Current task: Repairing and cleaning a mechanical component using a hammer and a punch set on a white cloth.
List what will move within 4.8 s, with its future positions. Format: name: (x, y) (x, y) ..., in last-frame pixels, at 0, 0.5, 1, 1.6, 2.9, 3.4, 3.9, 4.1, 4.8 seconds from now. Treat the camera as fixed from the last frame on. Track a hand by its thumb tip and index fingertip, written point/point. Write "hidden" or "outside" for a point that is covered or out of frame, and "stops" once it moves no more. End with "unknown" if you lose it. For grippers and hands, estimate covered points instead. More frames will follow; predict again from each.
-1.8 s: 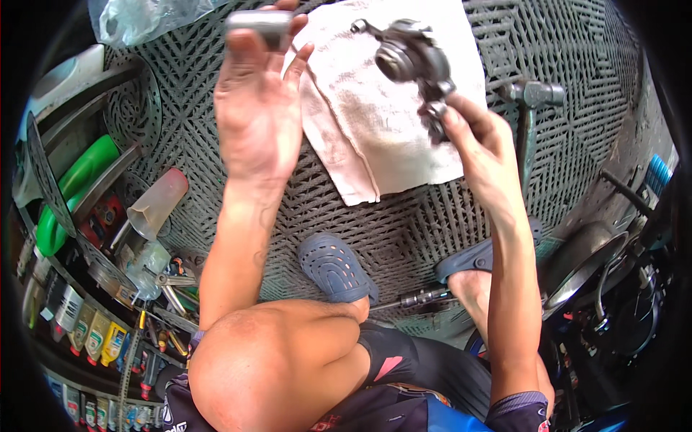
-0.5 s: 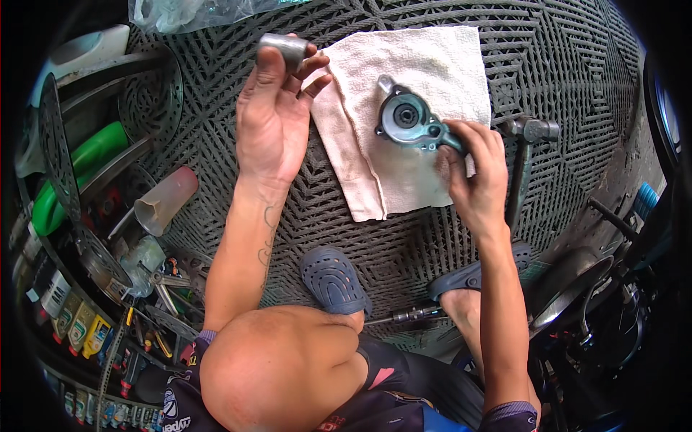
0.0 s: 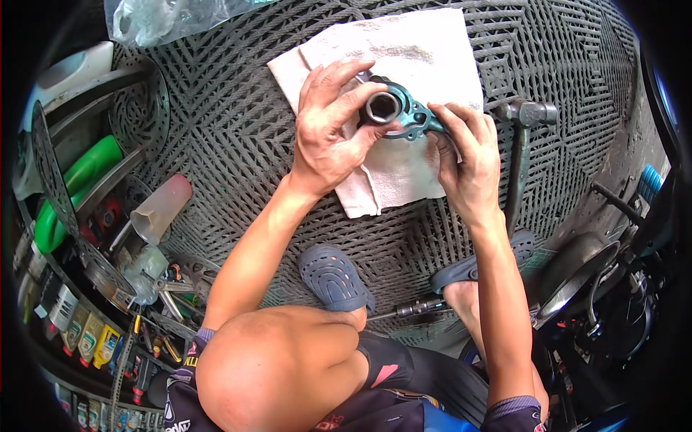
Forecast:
steel hex socket: (381, 107) (387, 111) (384, 112) (395, 110) (386, 110) (391, 104) (390, 103) (399, 108) (387, 110)
metal water pump housing: (402, 113) (405, 113) (403, 113) (411, 114) (391, 96) stops
ball-peen hammer: (521, 138) (521, 138) (521, 138) (521, 138) (428, 163) (431, 158) (431, 150) (479, 167) (435, 154)
left hand: (394, 129)/(385, 88) (402, 133)/(393, 93) (398, 133)/(393, 93) (402, 129)/(397, 91) (399, 125)/(401, 94) (401, 127)/(403, 89) (403, 120)/(400, 80) (400, 115)/(394, 75) (389, 106)/(382, 68)
right hand: (441, 135)/(437, 104) (438, 135)/(435, 103) (440, 135)/(434, 102) (441, 133)/(438, 103) (412, 191)/(422, 183) (422, 183)/(432, 173) (417, 175)/(427, 169) (446, 201)/(442, 192) (423, 191)/(428, 182)

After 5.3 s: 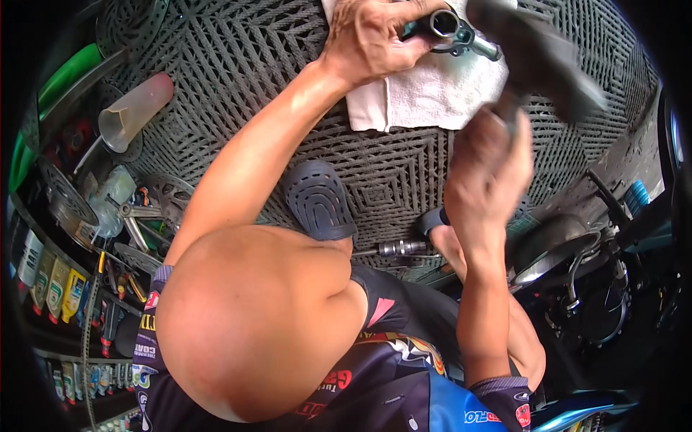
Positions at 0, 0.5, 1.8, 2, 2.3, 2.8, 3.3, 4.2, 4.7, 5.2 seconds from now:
steel hex socket: (440, 24) (441, 29) outside (308, 4) (311, 4) (311, 7) (307, 8) (431, 35) (422, 32) (425, 33)
metal water pump housing: (454, 37) (454, 37) (480, 37) (488, 44) (491, 46) (474, 67) (468, 44) (464, 37) (469, 36) (474, 35)
ball-peen hammer: (519, 86) (498, 96) (547, 121) stops
left hand: (424, 0)/outside outside (340, 4)/outside (340, 10)/outside (340, 10)/outside (339, 12)/outside (338, 13)/outside (434, 58)/(437, 17) stops
right hand: (465, 103)/(466, 98) (472, 116)/(469, 119) (466, 88)/(495, 53) (470, 101)/(499, 67) (470, 113)/(501, 71) (452, 139)/(487, 82) (451, 100)/(483, 63) (427, 78)/(459, 48) unknown

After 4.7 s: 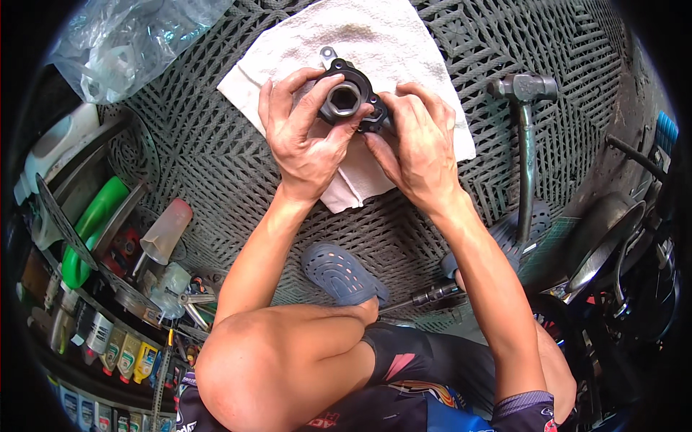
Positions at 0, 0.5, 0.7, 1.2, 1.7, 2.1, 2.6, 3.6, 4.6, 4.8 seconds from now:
steel hex socket: (343, 102) (348, 100) (352, 97) (361, 99) (369, 96) (369, 97) (368, 98) (308, 65) (348, 91) (341, 94)
ball-peen hammer: (526, 117) (526, 117) (526, 117) (526, 117) (534, 115) (398, 139) (386, 131) (503, 132) (497, 123) (494, 121)
left hand: (368, 116)/(345, 78) (371, 116)/(345, 79) (384, 122)/(344, 69) (384, 109)/(360, 74) (394, 106)/(366, 77) (390, 107)/(364, 76) (389, 109)/(370, 80) (370, 112)/(345, 76) (369, 114)/(354, 74) (366, 114)/(352, 75)

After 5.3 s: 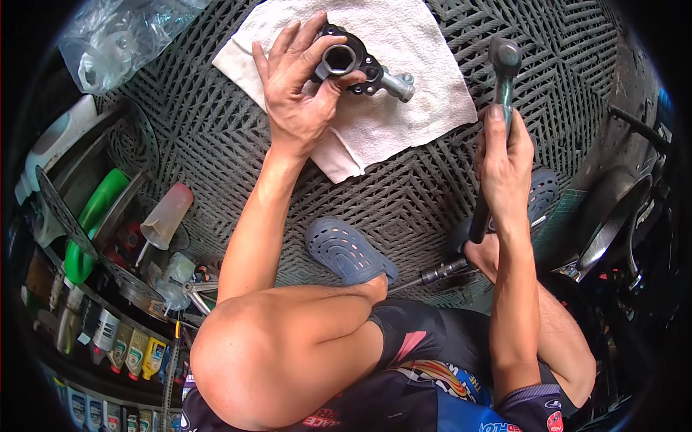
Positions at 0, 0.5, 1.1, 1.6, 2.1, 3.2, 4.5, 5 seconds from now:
steel hex socket: (337, 60) (351, 60) (353, 62) (353, 57) (304, 42) (362, 54) (354, 54) (365, 56)
ball-peen hammer: (503, 86) (411, 97) (333, 106) (397, 124) (492, 113) (397, 103) (300, 127) (316, 133)
left hand: (361, 78)/(345, 42) (369, 78)/(355, 41) (364, 75)/(353, 38) (358, 69)/(340, 41) (331, 66)/(307, 24) (369, 69)/(354, 33) (367, 70)/(351, 31) (361, 67)/(346, 32)
right hand: (489, 107)/(480, 123) (435, 129)/(416, 149) (401, 128)/(391, 170) (463, 147)/(432, 167) (509, 127)/(476, 149) (464, 120)/(440, 150) (393, 113)/(387, 155) (408, 122)/(396, 166)

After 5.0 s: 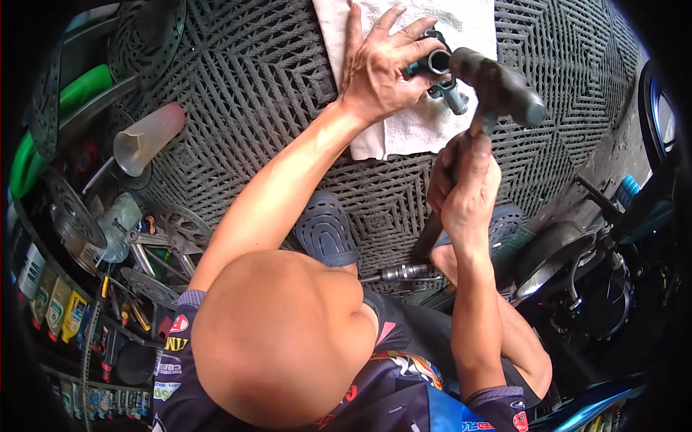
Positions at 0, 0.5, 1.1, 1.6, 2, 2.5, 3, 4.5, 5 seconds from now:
steel hex socket: (436, 63) (419, 61) outside (328, 37) (326, 42) stops
metal water pump housing: (442, 80) (442, 80) (442, 80) (434, 63) (454, 88) (460, 111) (459, 119) (459, 106) (453, 93)
ball-peen hammer: (487, 112) (457, 103) (524, 114) stops
left hand: (426, 69)/(433, 38) (426, 68)/(437, 34) (369, 26)/outside (351, 48)/(330, 23) (351, 52)/(329, 25) unknown
right hand: (481, 131)/(438, 160) (465, 133)/(438, 162) (509, 125)/(529, 126) (420, 98)/(449, 75) (435, 130)/(466, 104) (428, 158)/(466, 128) (427, 167)/(465, 137) (486, 130)/(445, 157) (474, 117)/(429, 124)

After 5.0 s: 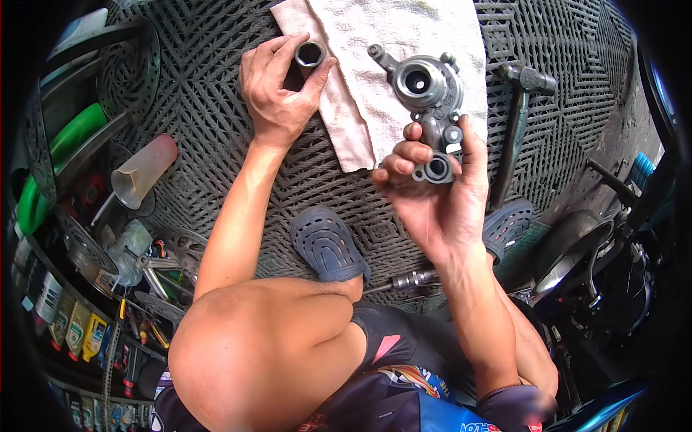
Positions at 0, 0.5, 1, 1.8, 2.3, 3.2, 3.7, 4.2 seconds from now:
steel hex socket: (308, 57) (329, 52) (401, 63) (401, 51) (401, 62) (396, 60) (399, 61) (405, 63)
metal water pump housing: (426, 95) (409, 68) (418, 73) (414, 66) (417, 72) (415, 71) (417, 73) (419, 76)
left hand: (332, 63)/(308, 37) (357, 69)/(334, 37) (409, 84)/(407, 47) (409, 71)/(402, 31) (410, 82)/(404, 43) (405, 82)/(399, 44) (405, 80)/(404, 42) (413, 77)/(409, 42)
right hand: (467, 116)/(419, 130) (412, 106)/(436, 79) stops

